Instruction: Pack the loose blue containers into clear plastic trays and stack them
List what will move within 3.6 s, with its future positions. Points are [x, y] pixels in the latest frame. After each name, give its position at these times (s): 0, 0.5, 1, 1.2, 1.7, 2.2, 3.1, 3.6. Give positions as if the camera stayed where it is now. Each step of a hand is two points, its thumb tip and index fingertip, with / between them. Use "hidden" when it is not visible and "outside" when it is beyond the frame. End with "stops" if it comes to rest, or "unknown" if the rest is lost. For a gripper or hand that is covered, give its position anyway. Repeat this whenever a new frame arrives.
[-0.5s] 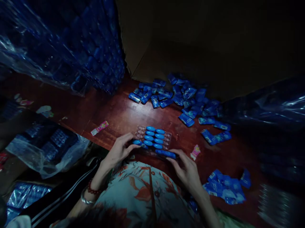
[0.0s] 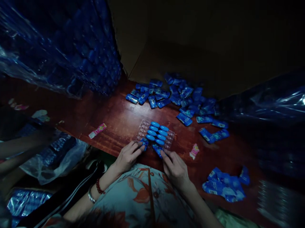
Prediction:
small blue container: [144, 145] [147, 144] [149, 143] stops
small blue container: [132, 99] [132, 99] [132, 99] [132, 99] [131, 98] [130, 110] hidden hidden
small blue container: hidden hidden hidden [153, 102] [153, 102] [149, 100] [178, 161] [159, 152]
left hand: [140, 152]/[147, 148] [144, 151]/[149, 149] [151, 146]/[155, 147] [151, 146]/[154, 146] [131, 103]/[127, 94] [129, 112]/[127, 112] [144, 148]/[149, 146] [145, 150]/[150, 149]
right hand: [165, 158]/[159, 151] [166, 156]/[160, 149] [165, 149]/[158, 146] [163, 147]/[156, 146] [165, 122]/[158, 117] [150, 100]/[146, 96] [179, 159]/[181, 153] [165, 157]/[156, 149]

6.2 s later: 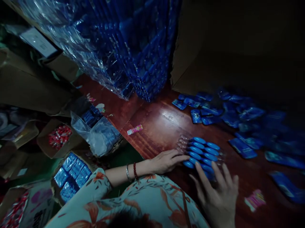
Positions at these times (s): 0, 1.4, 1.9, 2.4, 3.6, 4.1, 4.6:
clear plastic tray: [200, 157] [200, 150] [197, 147] [199, 150] stops
small blue container: [189, 165] [199, 167] [194, 162] [189, 157] stops
small blue container: [207, 175] hidden hidden [202, 165] stops
small blue container: hidden hidden [197, 116] [198, 113] [182, 128] [184, 127] [177, 123]
small blue container: [243, 148] [243, 148] [243, 148] [236, 147] [238, 161] [241, 162] [233, 163]
left hand: [181, 164]/[190, 158] [180, 149]/[182, 135] [176, 142]/[178, 130] [203, 119]/[198, 107] [177, 130]/[179, 123] [178, 130]/[176, 123] [172, 122]/[168, 125]
right hand: [193, 173]/[194, 163] [211, 178]/[202, 167] [192, 162]/[188, 154] [238, 156]/[241, 144] [239, 167]/[243, 164] [253, 166]/[253, 164] [231, 167]/[241, 161]

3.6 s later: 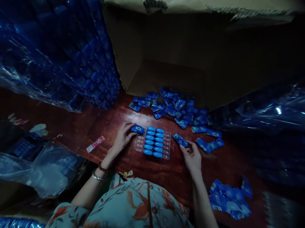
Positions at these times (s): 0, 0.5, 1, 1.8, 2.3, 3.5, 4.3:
small blue container: [138, 129] [138, 128] [130, 126] [126, 117] [123, 118] stops
small blue container: [180, 141] [181, 141] [177, 143] [179, 141] [183, 145] [165, 132] [166, 136]
small blue container: [135, 107] [135, 107] [135, 107] [135, 107] [137, 110] [139, 131] [139, 130]
left hand: [136, 131]/[136, 124] [136, 131]/[135, 125] [130, 126]/[128, 129] [128, 114]/[127, 110] [137, 111]/[138, 110] [135, 132]/[139, 133] [128, 118]/[124, 112]
right hand: [181, 145]/[183, 141] [185, 142]/[187, 139] [176, 148]/[181, 140] [179, 144]/[183, 141] [187, 143]/[185, 146] [167, 133]/[167, 132] [163, 118]/[156, 114]

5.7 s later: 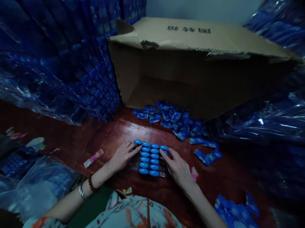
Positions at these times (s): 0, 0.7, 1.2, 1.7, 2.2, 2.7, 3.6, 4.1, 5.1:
small blue container: [142, 117] [136, 121] [134, 152] [137, 151] stops
small blue container: hidden [162, 118] [166, 159] stops
small blue container: hidden hidden [153, 123] [153, 123] [153, 122] [127, 132] [134, 158] [135, 153] [135, 153]
small blue container: hidden hidden [165, 125] [165, 125] [164, 126] [187, 162] [162, 168] [161, 163] hidden
left hand: [135, 153]/[142, 147] [134, 123]/[134, 120] [126, 156]/[131, 151] [137, 157]/[143, 156] [153, 122]/[154, 118] [129, 134]/[129, 130] [134, 163]/[136, 164] [127, 121]/[127, 120] [128, 116]/[126, 118]
right hand: [169, 158]/[160, 150] [164, 120]/[165, 116] [172, 165]/[169, 160] [167, 164]/[159, 159] [167, 128]/[165, 122] [187, 163]/[188, 158] [168, 172]/[158, 167] [162, 172]/[160, 160] [178, 181]/[171, 169]

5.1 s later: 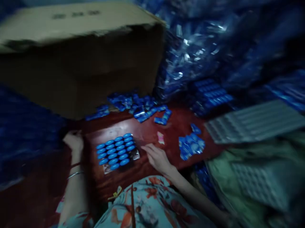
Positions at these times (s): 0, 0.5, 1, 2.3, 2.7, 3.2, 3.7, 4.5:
small blue container: hidden hidden hidden [90, 176] [100, 169] [102, 158] stops
small blue container: hidden hidden hidden [134, 155] [132, 155] [134, 148] stops
small blue container: [90, 118] [90, 118] [90, 118] [90, 118] [90, 118] [90, 118] [92, 119] [105, 169]
small blue container: hidden hidden hidden [143, 119] [143, 119] [143, 119] [144, 125] [143, 139]
left hand: [82, 130]/[81, 133] [150, 145]/[149, 142] [167, 142]/[171, 140] [92, 177]/[89, 172] [103, 175]/[108, 164] [105, 161]/[110, 152] [97, 118]/[94, 115] [99, 174]/[98, 167]
right hand: [149, 153]/[141, 148] [150, 163]/[142, 158] unknown

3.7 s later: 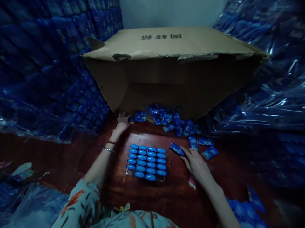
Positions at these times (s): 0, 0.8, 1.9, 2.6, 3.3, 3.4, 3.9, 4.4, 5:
clear plastic tray: [146, 164] [146, 164] [146, 164] [146, 164] [145, 160] [144, 157] [148, 161] [207, 188] outside
small blue container: [129, 119] [124, 175] [130, 174] [131, 170] hidden hidden hidden hidden hidden
small blue container: [177, 149] [172, 167] [164, 183] [161, 179] hidden hidden hidden hidden hidden
left hand: [134, 121]/[132, 116] [120, 178]/[121, 170] [123, 179]/[131, 174] [128, 178]/[135, 176] [137, 157]/[130, 141] [140, 154]/[132, 139] unknown
right hand: [183, 155]/[180, 147] [183, 167]/[180, 160] [172, 191]/[166, 183] [166, 187]/[158, 177] [148, 166]/[155, 148] [147, 163]/[155, 146] [168, 167]/[171, 154] [243, 217]/[245, 198] outside

